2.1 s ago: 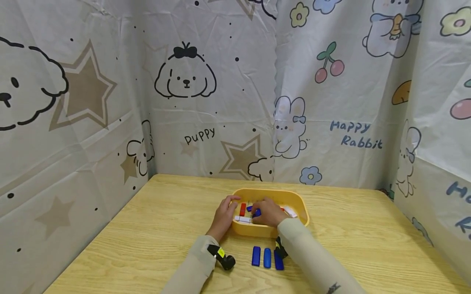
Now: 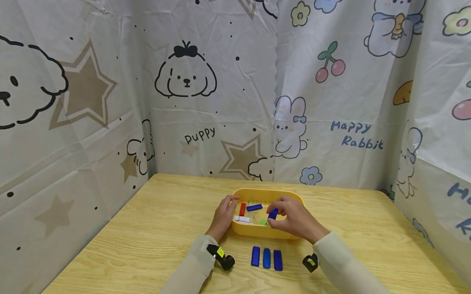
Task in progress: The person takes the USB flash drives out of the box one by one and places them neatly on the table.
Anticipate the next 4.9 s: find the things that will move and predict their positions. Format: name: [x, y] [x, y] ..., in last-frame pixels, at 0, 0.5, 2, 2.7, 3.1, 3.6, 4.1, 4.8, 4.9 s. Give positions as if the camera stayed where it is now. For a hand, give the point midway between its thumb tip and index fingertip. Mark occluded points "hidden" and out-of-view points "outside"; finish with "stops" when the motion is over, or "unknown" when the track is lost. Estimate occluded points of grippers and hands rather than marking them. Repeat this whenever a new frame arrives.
dark blue USB flash drive: [273, 214] [282, 228] [290, 257] [290, 259] stops
right hand: [261, 216] [271, 229] [277, 256] [276, 258] [275, 257] [275, 257] [275, 257] [273, 243] [273, 240]

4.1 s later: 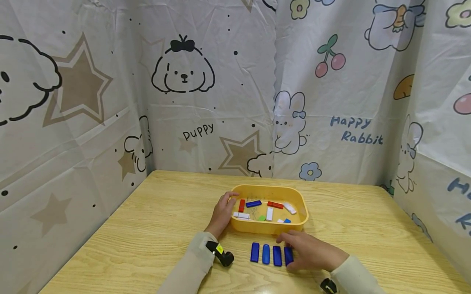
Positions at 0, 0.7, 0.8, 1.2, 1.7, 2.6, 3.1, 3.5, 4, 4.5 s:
right hand: [274, 253] [272, 240] [272, 237] [266, 220] [255, 206] [245, 205] stops

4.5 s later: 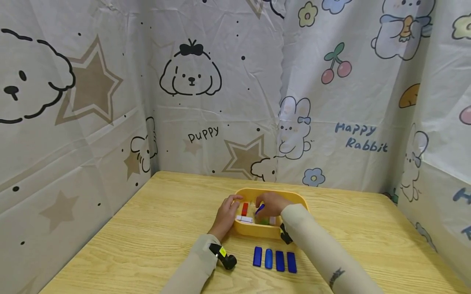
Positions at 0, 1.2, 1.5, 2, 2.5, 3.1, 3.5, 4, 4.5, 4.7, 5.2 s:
dark blue USB flash drive: [260, 208] [266, 217] [261, 228] [250, 243] [246, 249] [247, 252] stops
right hand: [250, 210] [256, 218] [251, 227] [240, 242] [237, 245] [238, 248] [238, 250] [238, 250] [237, 250] [238, 249] [243, 234]

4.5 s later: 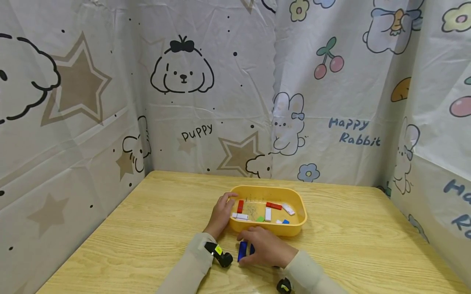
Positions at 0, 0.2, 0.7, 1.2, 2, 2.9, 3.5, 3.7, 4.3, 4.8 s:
right hand: [233, 248] [234, 247] [238, 232] [256, 215] [275, 208] [274, 207] [273, 209] [272, 211] stops

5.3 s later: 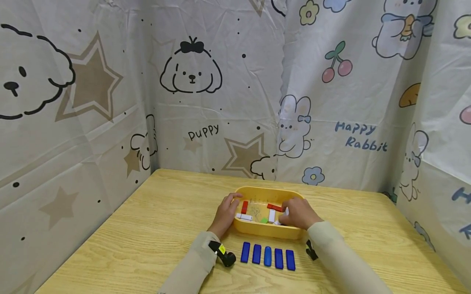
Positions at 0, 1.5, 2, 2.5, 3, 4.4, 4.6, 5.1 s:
white USB flash drive: [286, 212] [293, 207] [298, 227] [303, 242] [304, 251] [304, 260] stops
right hand: [275, 214] [282, 206] [287, 225] [290, 239] [292, 250] [293, 259] stops

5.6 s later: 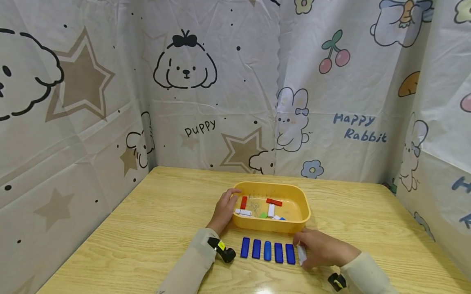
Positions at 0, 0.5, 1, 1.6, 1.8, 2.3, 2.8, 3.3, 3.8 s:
right hand: [291, 253] [290, 252] [287, 239] [282, 220] [277, 215] [269, 209] [265, 209] stops

